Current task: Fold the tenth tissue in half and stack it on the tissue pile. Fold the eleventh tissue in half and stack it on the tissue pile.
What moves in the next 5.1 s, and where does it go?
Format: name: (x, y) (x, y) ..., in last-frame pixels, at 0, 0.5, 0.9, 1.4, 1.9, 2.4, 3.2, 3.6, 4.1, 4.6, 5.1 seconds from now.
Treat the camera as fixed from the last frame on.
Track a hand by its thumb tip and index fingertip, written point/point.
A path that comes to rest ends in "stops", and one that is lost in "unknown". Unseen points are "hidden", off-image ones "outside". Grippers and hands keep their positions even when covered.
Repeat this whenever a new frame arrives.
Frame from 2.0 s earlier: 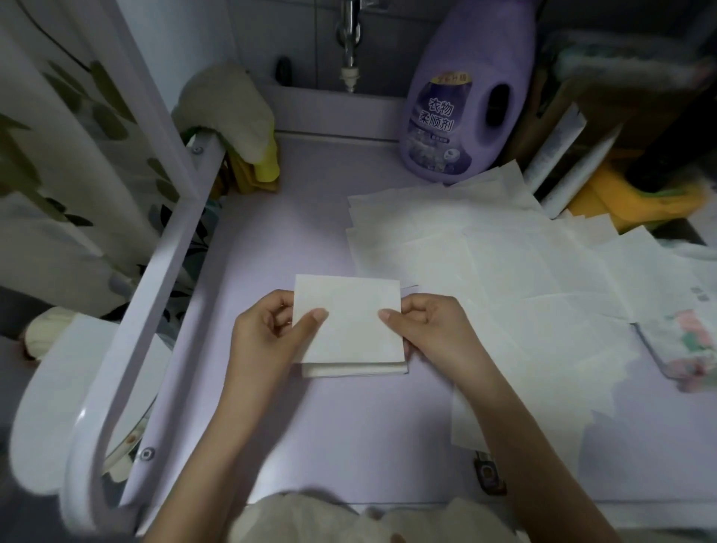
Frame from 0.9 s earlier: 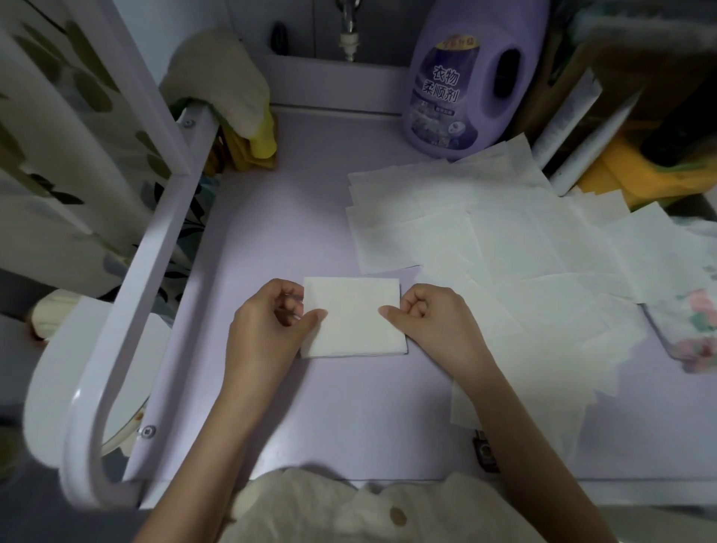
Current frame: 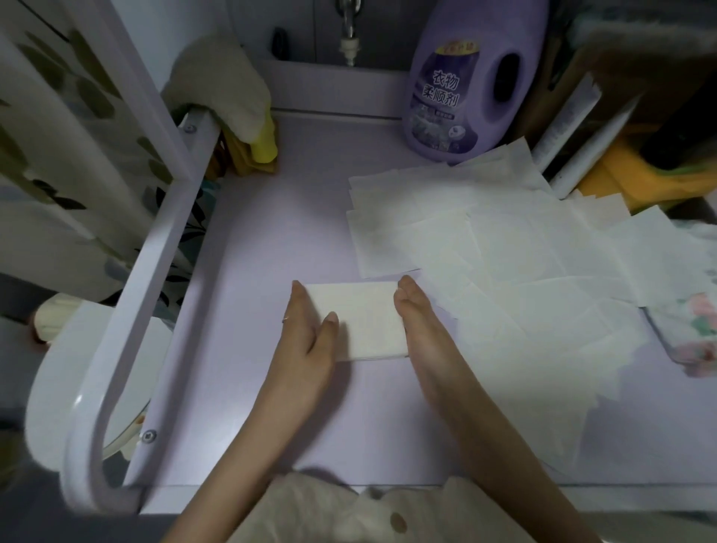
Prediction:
white tissue: (519, 243) (519, 243) (512, 240) (427, 280) (384, 296) (396, 316) (401, 309) (363, 318) (351, 323) (350, 323) (364, 323)
left hand: (329, 314)/(297, 277) (329, 295)/(283, 253) (359, 293)/(330, 237) (409, 292)/(369, 227) (369, 277)/(343, 212) (371, 276)/(361, 225) (371, 291)/(378, 295) (327, 309)/(318, 306) (308, 317)/(300, 305) (308, 317)/(294, 292) (311, 302)/(290, 274)
right hand: (393, 296)/(397, 273) (471, 263)/(494, 231) (514, 241)/(492, 250) (462, 241)/(431, 248) (434, 273)/(443, 224) (409, 281)/(415, 285) (429, 249)/(439, 259) (400, 275)/(406, 283) (387, 288)/(394, 298) (386, 289)/(395, 287) (395, 289)/(382, 279)

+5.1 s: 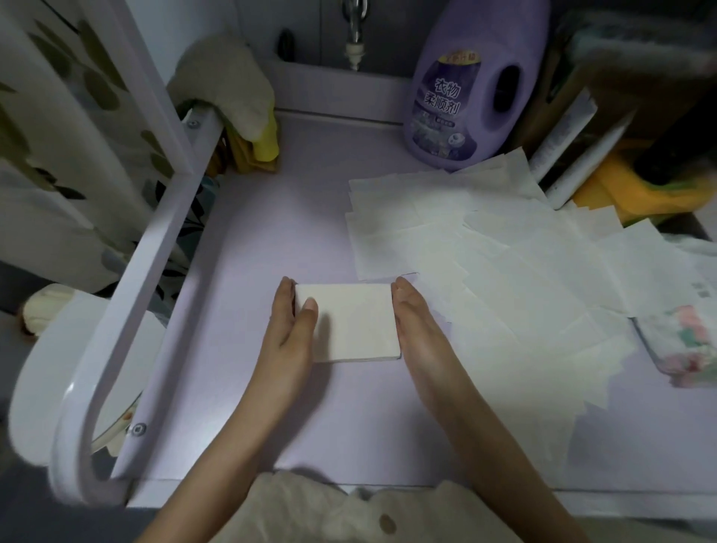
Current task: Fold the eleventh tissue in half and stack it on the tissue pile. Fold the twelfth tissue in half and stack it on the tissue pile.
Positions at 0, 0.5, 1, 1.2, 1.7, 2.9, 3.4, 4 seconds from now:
white tissue: (531, 288) (531, 288) (516, 274) (458, 281) (403, 286) (348, 322) (347, 322) (360, 319)
left hand: (307, 301)/(287, 272) (313, 282)/(281, 245) (368, 289)/(370, 256) (401, 292)/(410, 256) (386, 295)/(418, 285) (309, 315)/(301, 311) (308, 321)/(299, 301) (322, 308)/(293, 270)
right hand: (390, 290)/(378, 281) (465, 289)/(496, 248) (529, 249)/(510, 254) (507, 259)/(456, 247) (438, 270)/(443, 212) (383, 312)/(408, 332) (381, 316)/(400, 332) (385, 315)/(393, 275)

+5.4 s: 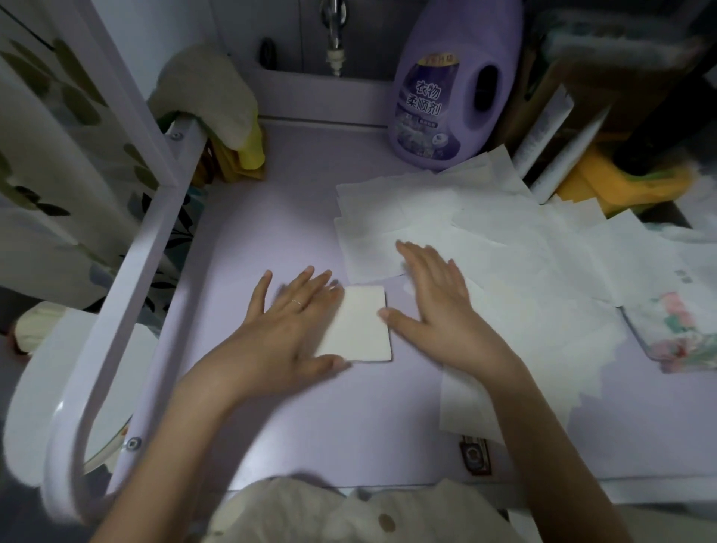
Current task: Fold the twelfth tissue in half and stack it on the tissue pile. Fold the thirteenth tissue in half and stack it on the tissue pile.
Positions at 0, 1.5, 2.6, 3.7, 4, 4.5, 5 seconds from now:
white tissue: hidden (445, 246) (366, 299) (336, 323) stops
left hand: (347, 357)/(342, 269) (397, 325)/(372, 228) (343, 294)/(335, 267) (295, 312)/(289, 306) (295, 315)/(288, 306) (273, 300)/(260, 268) (357, 354)/(289, 258)
right hand: (379, 300)/(399, 236) (479, 233)/(452, 249) (398, 270)/(395, 272) (364, 303)/(384, 320) (364, 305)/(384, 320) (409, 278)/(403, 265) (372, 282)/(370, 246)

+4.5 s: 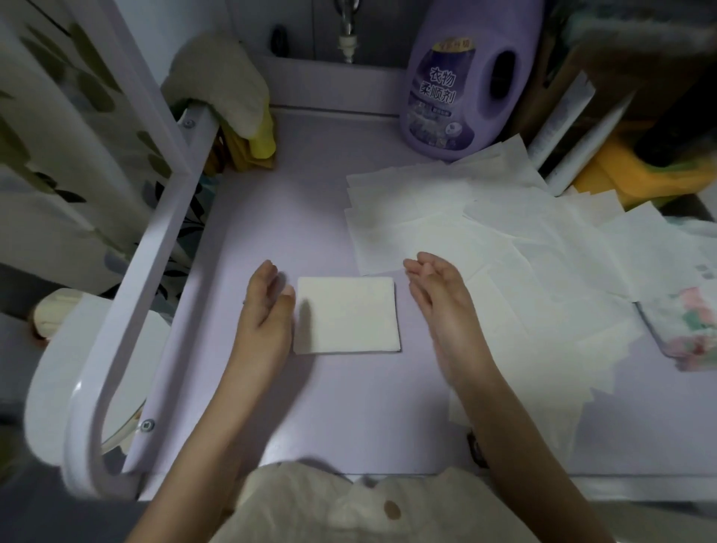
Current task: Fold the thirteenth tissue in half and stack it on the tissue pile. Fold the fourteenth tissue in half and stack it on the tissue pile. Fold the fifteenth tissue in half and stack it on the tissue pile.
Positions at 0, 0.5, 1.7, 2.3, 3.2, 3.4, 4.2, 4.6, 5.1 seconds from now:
white tissue: (346, 315) (346, 315) (333, 319) (336, 320) (362, 317) (375, 324) stops
white tissue: hidden hidden hidden hidden hidden hidden (464, 237) (537, 215) (596, 233)
stack of folded tissues: (346, 317) (346, 317) (334, 321) (336, 322) (362, 319) (377, 328) stops
left hand: (285, 290)/(273, 258) (367, 345)/(301, 248) (302, 299)/(259, 289) (300, 289)/(245, 261) (329, 314)/(313, 273) (336, 312)/(313, 270) (395, 293)/(402, 264) (460, 245)/(478, 227) (505, 243)/(499, 189)
right hand: (421, 271)/(415, 257) (384, 274)/(382, 238) (356, 265)/(347, 263) (397, 273)/(397, 246) (415, 274)/(423, 248) (481, 236)/(498, 203) (497, 222)/(491, 232) (604, 194)/(600, 185) (688, 201)/(680, 193)

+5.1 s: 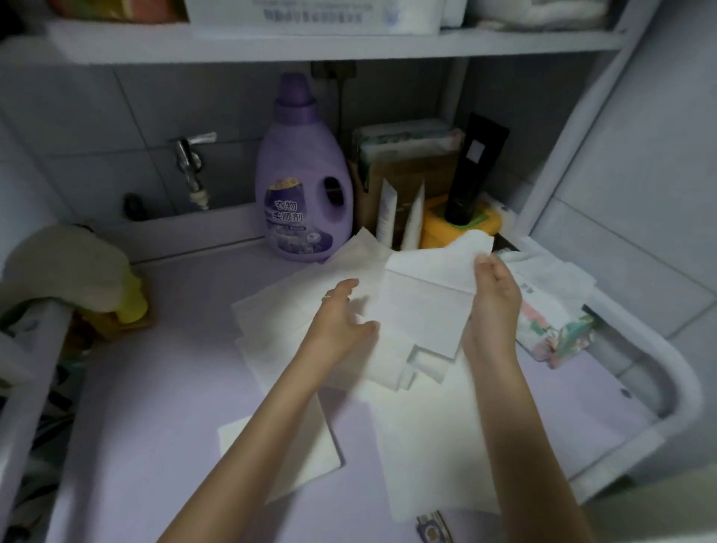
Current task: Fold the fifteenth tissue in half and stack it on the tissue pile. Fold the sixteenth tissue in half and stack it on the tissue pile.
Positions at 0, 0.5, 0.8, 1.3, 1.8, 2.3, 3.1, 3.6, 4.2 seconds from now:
white tissue: (435, 293) (350, 312) (262, 384) (227, 405) (240, 452) (250, 457) (278, 456) stops
left hand: (379, 322)/(357, 279) (345, 315)/(337, 267) (255, 355)/(258, 350) (220, 385)/(213, 380) (227, 428)/(220, 429) (227, 434)/(232, 424) (240, 444)/(183, 412) (247, 460)/(209, 434) (275, 399)/(239, 355)
right hand: (476, 253)/(467, 251) (402, 263)/(389, 262) (293, 349)/(294, 300) (278, 365)/(272, 362) (290, 375)/(282, 390) (320, 374)/(321, 385) (326, 387)/(322, 396) (309, 413)/(309, 394) (410, 306)/(400, 282)

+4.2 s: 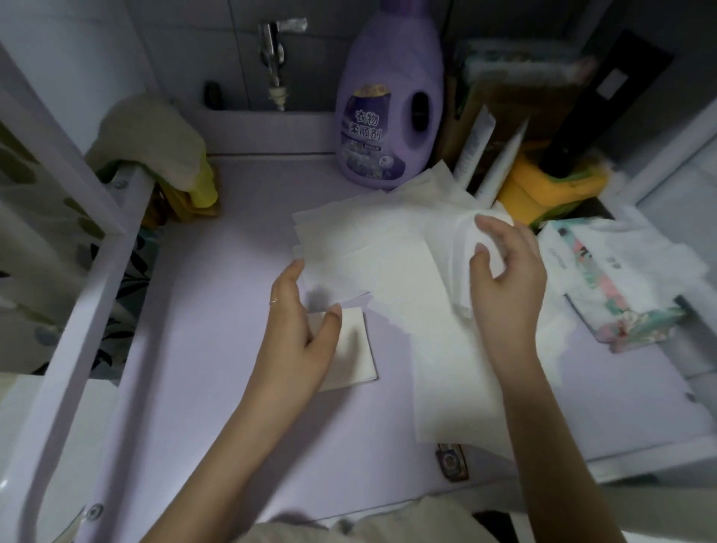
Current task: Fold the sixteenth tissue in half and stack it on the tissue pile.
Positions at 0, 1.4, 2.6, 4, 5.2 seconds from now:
white tissue: (476, 252) (470, 188) (370, 280) (316, 349) (318, 352)
left hand: (332, 304)/(305, 255) (440, 194)/(462, 196) (337, 268)/(361, 270) (276, 332)/(268, 327) (266, 351)/(236, 321)
right hand: (487, 248)/(481, 220) (457, 249)/(505, 203) (393, 252)/(390, 250) (348, 337)/(384, 357) (375, 323)/(373, 300)

